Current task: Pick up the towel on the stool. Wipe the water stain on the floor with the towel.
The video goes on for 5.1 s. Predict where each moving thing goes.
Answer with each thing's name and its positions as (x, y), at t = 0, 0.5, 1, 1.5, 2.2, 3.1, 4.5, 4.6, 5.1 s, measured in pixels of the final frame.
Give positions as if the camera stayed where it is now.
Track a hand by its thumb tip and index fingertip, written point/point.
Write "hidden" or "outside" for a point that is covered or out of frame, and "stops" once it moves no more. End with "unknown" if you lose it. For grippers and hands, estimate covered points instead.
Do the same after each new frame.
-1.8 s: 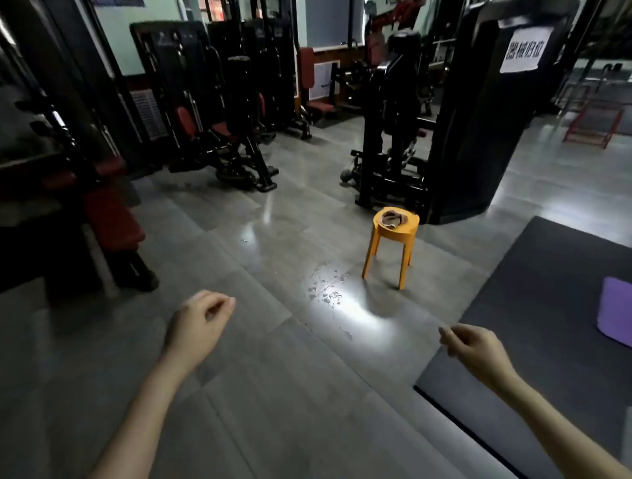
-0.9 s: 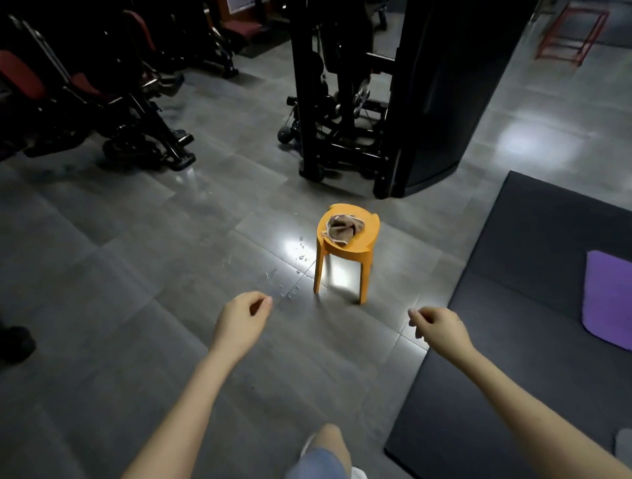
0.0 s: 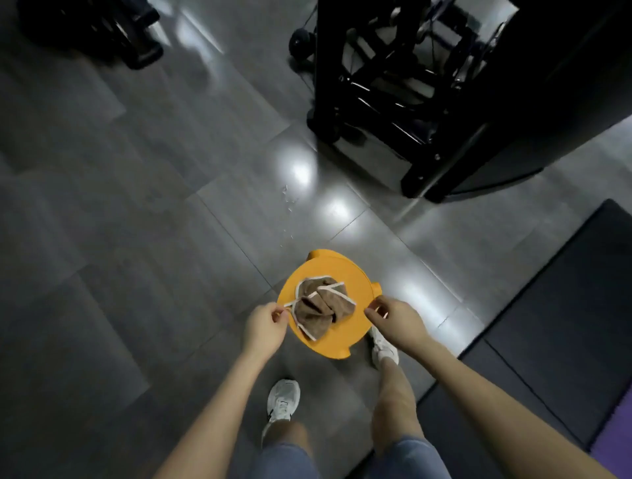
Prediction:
brown towel with white trim: (320, 305) (323, 296) (329, 318) (234, 446) outside outside (207, 391) (186, 396) (202, 399)
left hand: (285, 313)/(287, 315) (316, 297)/(298, 301) (314, 318)/(313, 313) (187, 468)/(184, 459) outside (41, 472)/outside (157, 391)/(158, 386) (150, 385)/(150, 377) (154, 385)/(155, 377)
right hand: (364, 307)/(370, 312) (336, 293)/(327, 267) (323, 307)/(311, 305) (250, 473)/(248, 448) outside outside (188, 398)/(203, 386) (166, 408)/(177, 392) (184, 411)/(194, 398)

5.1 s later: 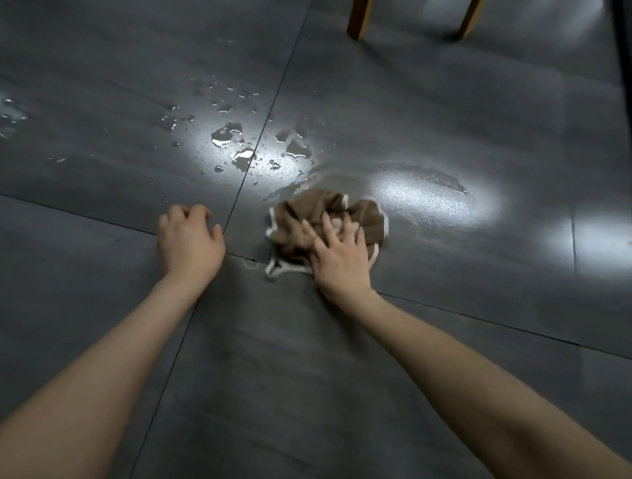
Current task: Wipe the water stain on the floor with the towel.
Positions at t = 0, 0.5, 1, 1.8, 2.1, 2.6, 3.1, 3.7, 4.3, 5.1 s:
brown towel with white trim: (324, 229) (370, 226) (417, 190) (412, 190) (410, 176) (317, 213) (278, 217) (214, 186) (226, 184) (384, 201)
left hand: (213, 225)/(204, 214) (230, 205)/(221, 193) (245, 201)/(238, 186) (273, 227)/(249, 206) (270, 228)/(249, 204) (183, 207)/(179, 205) (157, 231)/(159, 212) (119, 225)/(124, 204) (108, 206)/(117, 186) (190, 134)/(215, 125)
right hand: (309, 255)/(307, 234) (435, 181)/(443, 160) (380, 196)/(385, 172) (371, 199)/(384, 168) (376, 179)/(381, 155) (292, 239)/(295, 186) (252, 246)/(254, 196) (186, 217)/(189, 173) (195, 210)/(205, 165) (378, 200)/(373, 174)

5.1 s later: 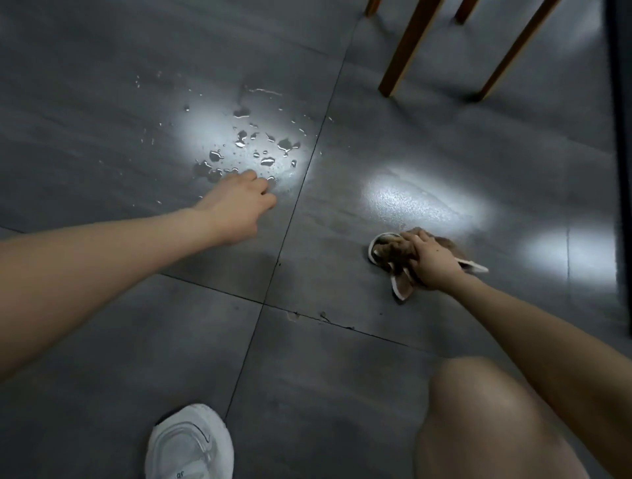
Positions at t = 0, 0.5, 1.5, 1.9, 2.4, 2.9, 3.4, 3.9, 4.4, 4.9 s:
brown towel with white trim: (410, 259) (341, 176) (238, 139) (197, 204) (174, 239) (130, 278) (154, 179) (180, 156) (338, 161) (374, 143)
left hand: (252, 207)/(271, 195) (145, 166)/(161, 152) (98, 199)/(115, 180) (36, 202)/(54, 180) outside outside (32, 218)/(38, 201) (30, 214)/(35, 198) (149, 178)/(157, 171) (240, 179)/(235, 128)
right hand: (405, 258)/(401, 231) (332, 172)/(331, 138) (198, 169)/(215, 142) (192, 244)/(193, 218) (169, 191)/(188, 183) (100, 304)/(90, 270) (139, 194)/(109, 168) (144, 152)/(142, 128) (317, 149)/(320, 134) (346, 128)/(357, 115)

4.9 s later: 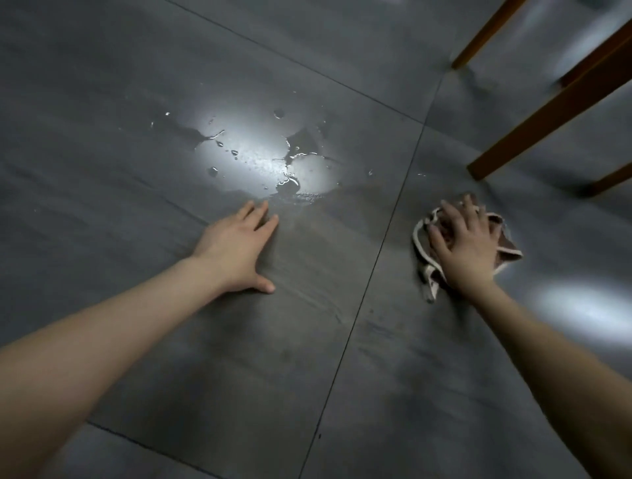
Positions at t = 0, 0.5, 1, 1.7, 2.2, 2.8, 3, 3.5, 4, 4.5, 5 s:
brown towel with white trim: (464, 247) (437, 176) (395, 135) (365, 100) (463, 251) (495, 268) (522, 270) (559, 282) (429, 222) (444, 119) (421, 105)
left hand: (277, 286)/(278, 209) (277, 287)/(281, 206) (276, 285)/(231, 213) (271, 288)/(229, 215) (278, 283)/(232, 215) (365, 268)/(352, 241) (390, 258)/(380, 226) (396, 248)/(388, 221) (331, 181)/(323, 158) (329, 175)/(320, 102) (330, 173)/(319, 102)
right hand: (427, 222)/(438, 201) (403, 153)/(413, 137) (359, 124)/(366, 102) (324, 93)/(343, 73) (426, 248)/(439, 216) (460, 266)/(462, 232) (493, 258)/(502, 231) (531, 259)/(551, 244) (403, 219)/(393, 185) (414, 102)/(434, 87) (391, 98)/(398, 83)

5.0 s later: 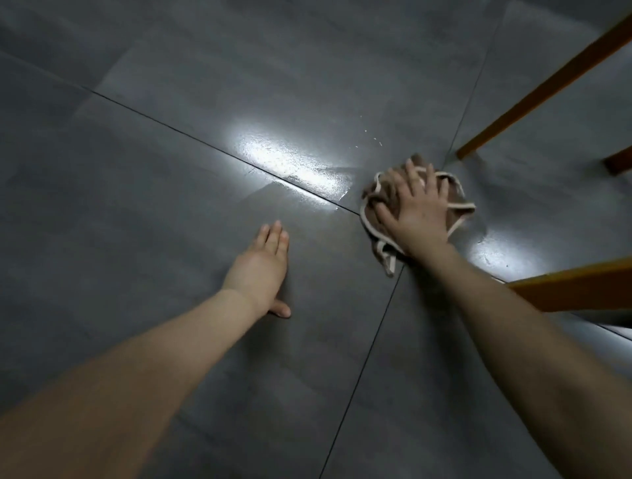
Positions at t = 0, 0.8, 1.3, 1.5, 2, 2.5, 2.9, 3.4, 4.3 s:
brown towel with white trim: (413, 210) (366, 332) (269, 373) (135, 477) (80, 393) (79, 368) outside outside (235, 349)
left hand: (293, 312)/(284, 224) (293, 313)/(283, 226) outside outside outside outside outside outside outside
right hand: (374, 206)/(388, 178) (328, 344)/(328, 296) (216, 373)/(245, 327) outside/(86, 458) (16, 416)/(47, 355) (11, 379)/(65, 315) outside outside (198, 326)/(236, 290)

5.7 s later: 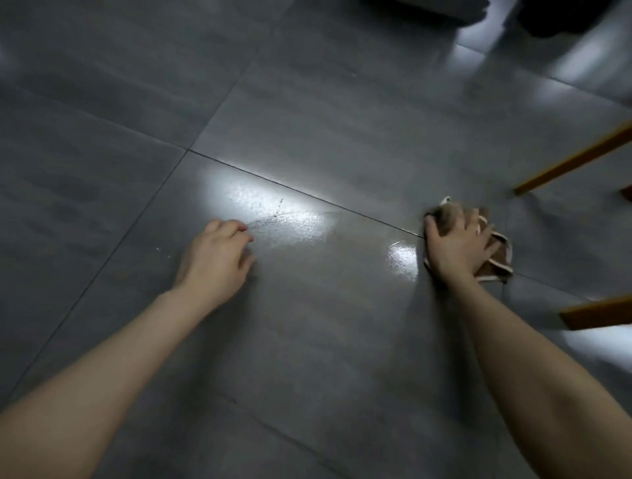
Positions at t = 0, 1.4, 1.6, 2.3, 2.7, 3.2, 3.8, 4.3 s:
brown towel with white trim: (468, 242) (400, 349) (429, 342) (366, 240) (74, 310) (139, 230) (130, 431) outside
left hand: (244, 269)/(242, 250) (288, 275)/(296, 262) (197, 263)/(191, 259) outside outside outside outside outside
right hand: (426, 217)/(454, 210) (351, 376)/(359, 327) (395, 371)/(384, 324) (319, 240)/(339, 214) (15, 382)/(26, 321) (76, 235)/(120, 201) (64, 418)/(136, 369) outside

